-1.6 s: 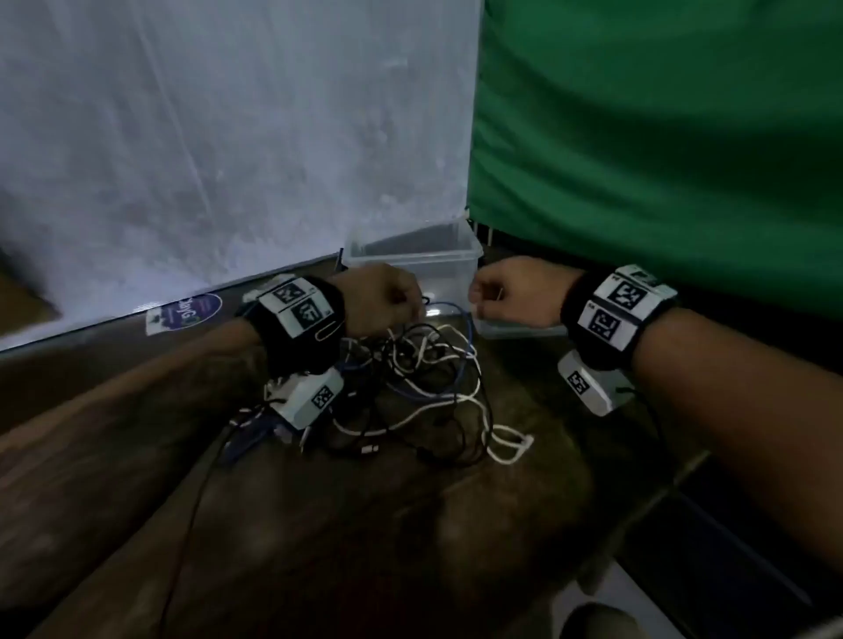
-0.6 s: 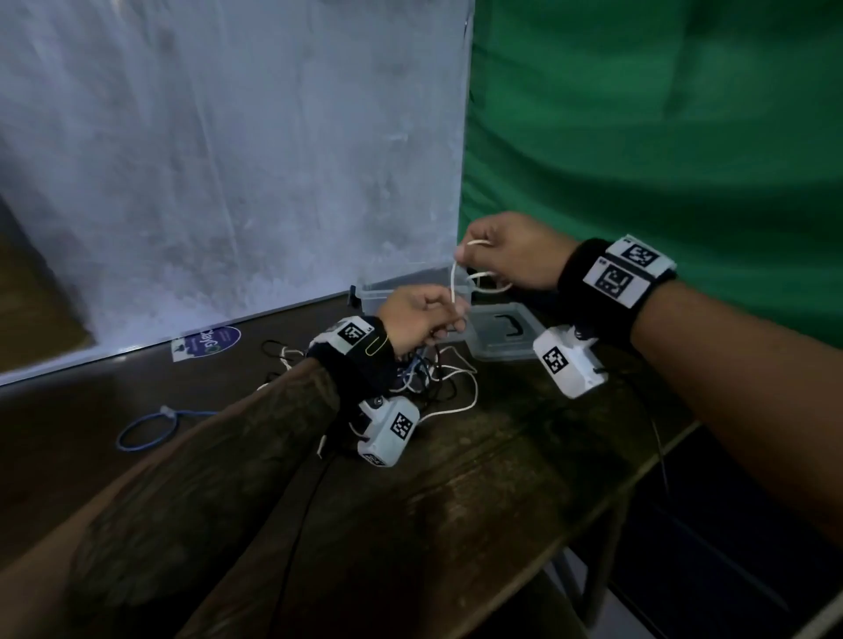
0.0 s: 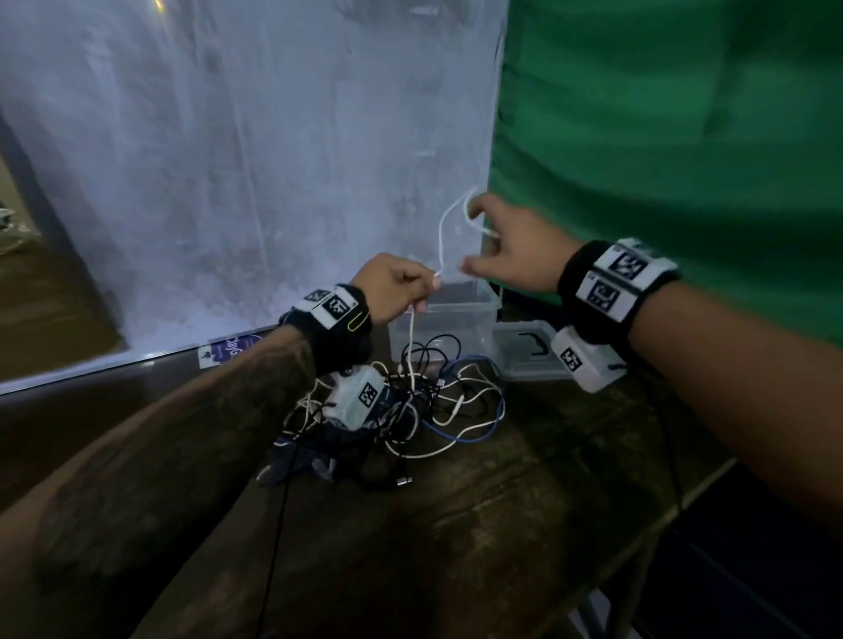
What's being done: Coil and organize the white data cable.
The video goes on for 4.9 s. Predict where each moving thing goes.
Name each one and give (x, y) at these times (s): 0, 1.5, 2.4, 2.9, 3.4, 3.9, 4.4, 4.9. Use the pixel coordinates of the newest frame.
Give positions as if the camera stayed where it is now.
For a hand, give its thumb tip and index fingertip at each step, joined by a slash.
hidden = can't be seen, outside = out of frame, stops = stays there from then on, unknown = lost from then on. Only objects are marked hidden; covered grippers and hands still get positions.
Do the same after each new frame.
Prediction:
white data cable: (444, 237) (450, 345) (442, 287) (496, 209) (407, 305) (408, 295) (404, 295) (321, 305)
left hand: (441, 279)/(440, 292) (394, 356)/(390, 362) (361, 359)/(359, 389) (285, 354)/(296, 365) (373, 279)/(396, 310) (328, 301)/(350, 301) (388, 322)/(401, 317) (319, 281)/(326, 274)
right hand: (459, 261)/(467, 223) (450, 299)/(488, 313) (467, 240)/(463, 264) (527, 186)/(521, 209) (412, 265)/(421, 275) (435, 283)/(444, 296) (435, 279)/(434, 285) (346, 327)/(345, 331)

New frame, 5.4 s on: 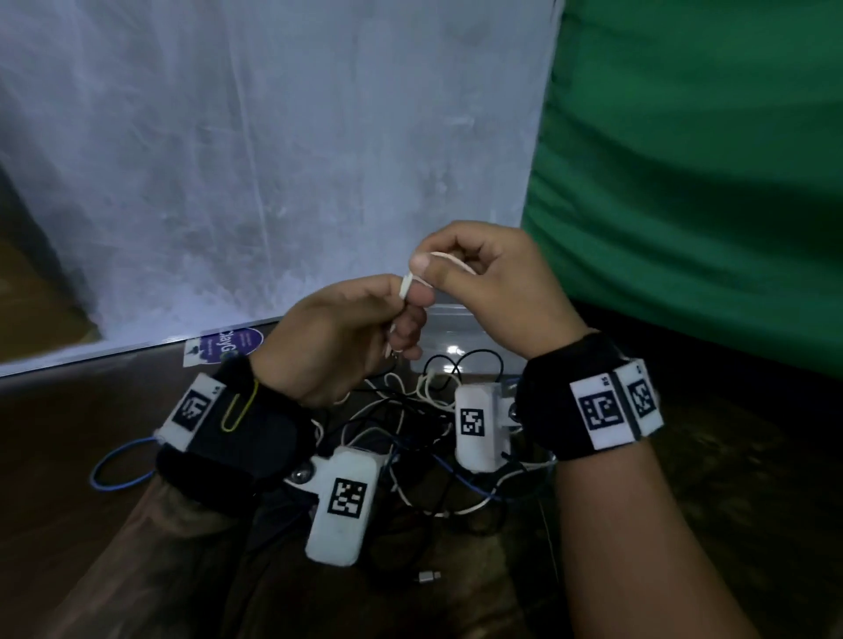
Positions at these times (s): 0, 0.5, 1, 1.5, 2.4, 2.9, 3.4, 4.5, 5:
white data cable: (411, 279) (411, 302) (367, 300) (359, 281) (327, 281) (396, 299) (338, 297) (376, 287) (396, 348)
left hand: (402, 301)/(429, 303) (410, 304)/(438, 311) (357, 263)/(373, 251) (365, 278)/(383, 284) (319, 252)/(335, 248) (396, 285)/(417, 298) (318, 259)/(334, 256) (352, 245)/(358, 279) (375, 310)/(369, 338)
right hand: (419, 260)/(420, 268) (418, 261)/(416, 263) (393, 273)/(378, 291) (362, 305)/(372, 325) (350, 338)/(366, 355) (428, 268)/(418, 277) (360, 346)/(377, 370) (386, 297)/(403, 323) (421, 336)/(412, 364)

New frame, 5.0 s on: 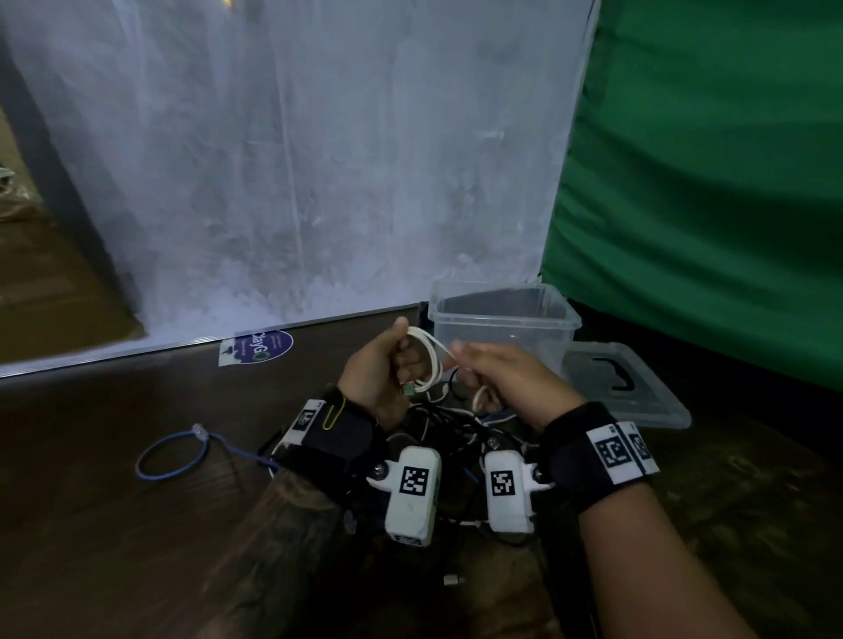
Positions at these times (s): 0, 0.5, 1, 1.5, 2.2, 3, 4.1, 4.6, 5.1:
white data cable: (427, 357) (434, 381) (440, 384) (454, 397) (449, 387) (474, 394) (488, 420) (496, 437) (467, 396)
left hand: (408, 319)/(401, 346) (410, 347)/(406, 371) (411, 355)/(410, 381) (430, 363)/(429, 390) (425, 362)/(462, 383) (484, 390)/(492, 394) (481, 374)/(477, 418) (498, 411)/(503, 423) (453, 372)/(463, 385)
right hand: (452, 346)/(443, 373) (462, 391)/(477, 409) (494, 370)/(499, 361) (482, 387)/(478, 383) (450, 405)/(450, 384) (488, 353)/(474, 362) (538, 317)/(538, 318) (598, 302)/(596, 298) (487, 373)/(479, 369)

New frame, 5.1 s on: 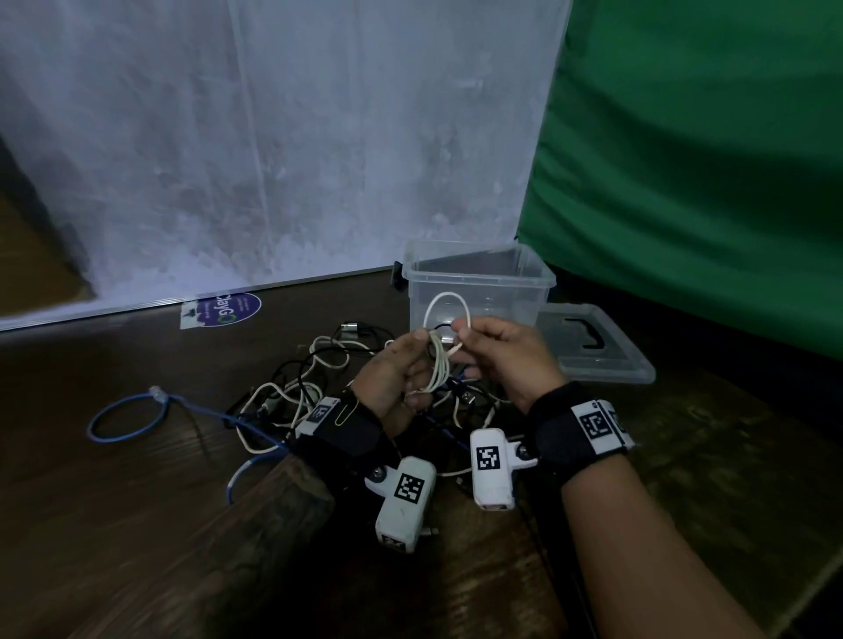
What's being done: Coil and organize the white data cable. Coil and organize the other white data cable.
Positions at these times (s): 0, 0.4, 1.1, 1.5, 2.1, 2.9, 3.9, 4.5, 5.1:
white data cable: (440, 353) (436, 345) (442, 351) (437, 353) (470, 375) (438, 351) (430, 345) (485, 362) (598, 411)
left hand: (425, 329)/(436, 342) (422, 332)/(433, 342) (447, 344)/(448, 345) (439, 336)/(442, 344) (460, 356)/(466, 356) (426, 329)/(436, 333) (419, 325)/(428, 324) (450, 343)/(447, 349) (369, 370)/(374, 382)
right hand: (460, 331)/(452, 326) (422, 365)/(427, 316) (447, 316)/(448, 336) (459, 313)/(445, 322) (539, 281)/(533, 287) (448, 319)/(434, 335) (444, 356)/(441, 340) (497, 362)/(497, 354) (606, 400)/(608, 399)

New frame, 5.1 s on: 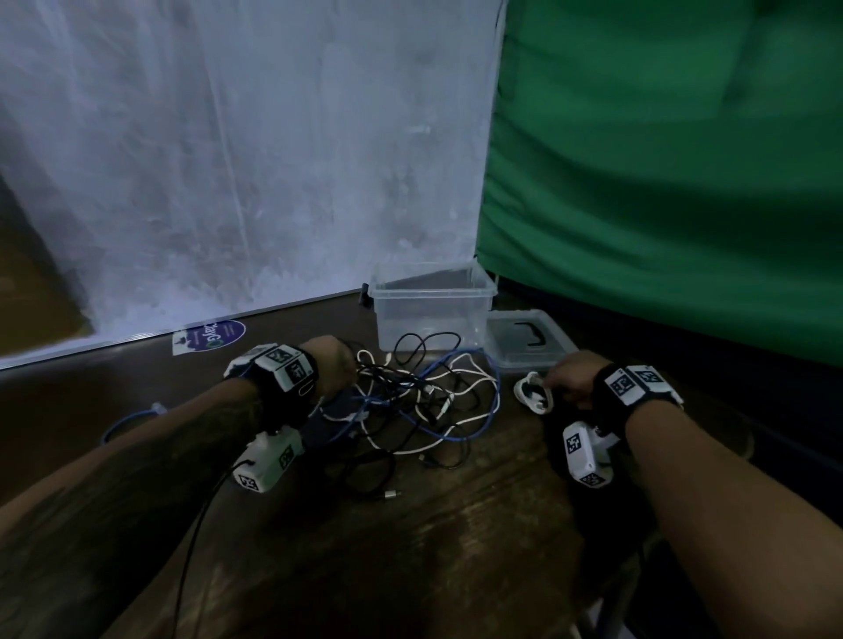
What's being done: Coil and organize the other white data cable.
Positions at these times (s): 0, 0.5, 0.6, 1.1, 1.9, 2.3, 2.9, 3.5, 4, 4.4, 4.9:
white data cable: (395, 375) (365, 303) (355, 291) (353, 228) (312, 130) (404, 202) (376, 291) (405, 274) (422, 220) (361, 276) (382, 289)
left hand: (345, 374)/(350, 384) (359, 287)/(363, 279) (341, 261)/(349, 254) (368, 294)/(366, 300) (314, 146)/(331, 158) (391, 278)/(394, 283) (384, 295)/(382, 314) (331, 341)/(323, 359) (367, 331)/(358, 353) (329, 288)/(330, 330) (349, 325)/(335, 357)
right hand: (542, 385)/(546, 385) (358, 320)/(358, 318) (357, 323)/(357, 326) (374, 187)/(366, 206) (389, 307)/(388, 292) (403, 214)/(391, 217) (367, 295)/(374, 277) (482, 205)/(481, 232) (334, 286)/(298, 212) (373, 271)/(389, 286) (405, 272)/(413, 284)

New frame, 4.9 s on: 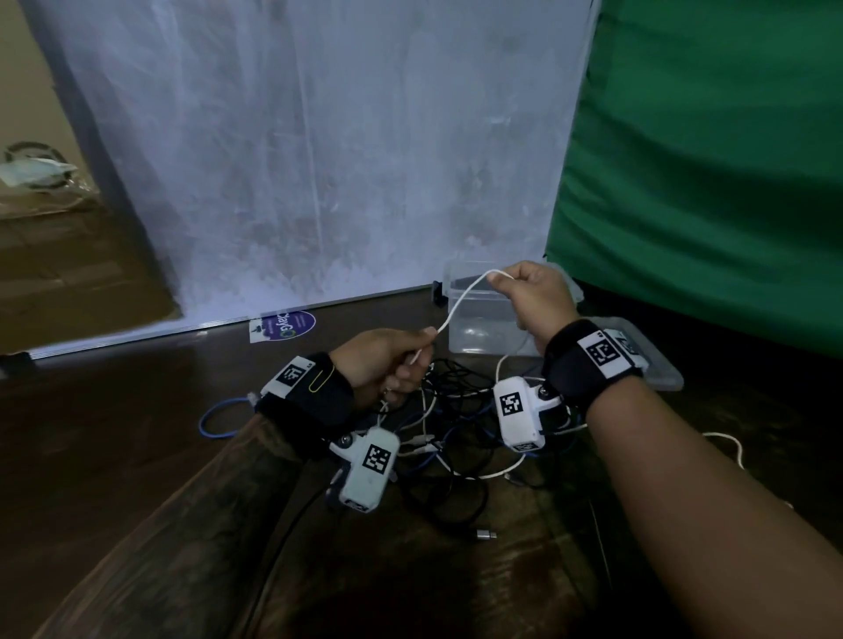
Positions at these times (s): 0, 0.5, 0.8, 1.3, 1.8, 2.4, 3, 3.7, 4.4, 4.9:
white data cable: (468, 290) (428, 325) (415, 336) (473, 341) (437, 334) (468, 342) (430, 324) (444, 290) (408, 301) (456, 338)
left hand: (433, 327)/(418, 360) (407, 276)/(416, 274) (418, 301)/(427, 302) (471, 341)/(482, 356) (423, 301)/(436, 291) (473, 334)/(482, 351) (413, 294)/(426, 286) (451, 281)/(460, 293) (405, 281)/(419, 282) (465, 324)/(471, 346)
right hand: (490, 272)/(500, 286) (452, 359)/(452, 362) (424, 375)/(418, 378) (478, 324)/(482, 331) (463, 358)/(442, 352) (481, 327)/(483, 332) (456, 369)/(444, 365) (463, 265)/(457, 259) (424, 342)/(423, 350) (490, 314)/(488, 312)

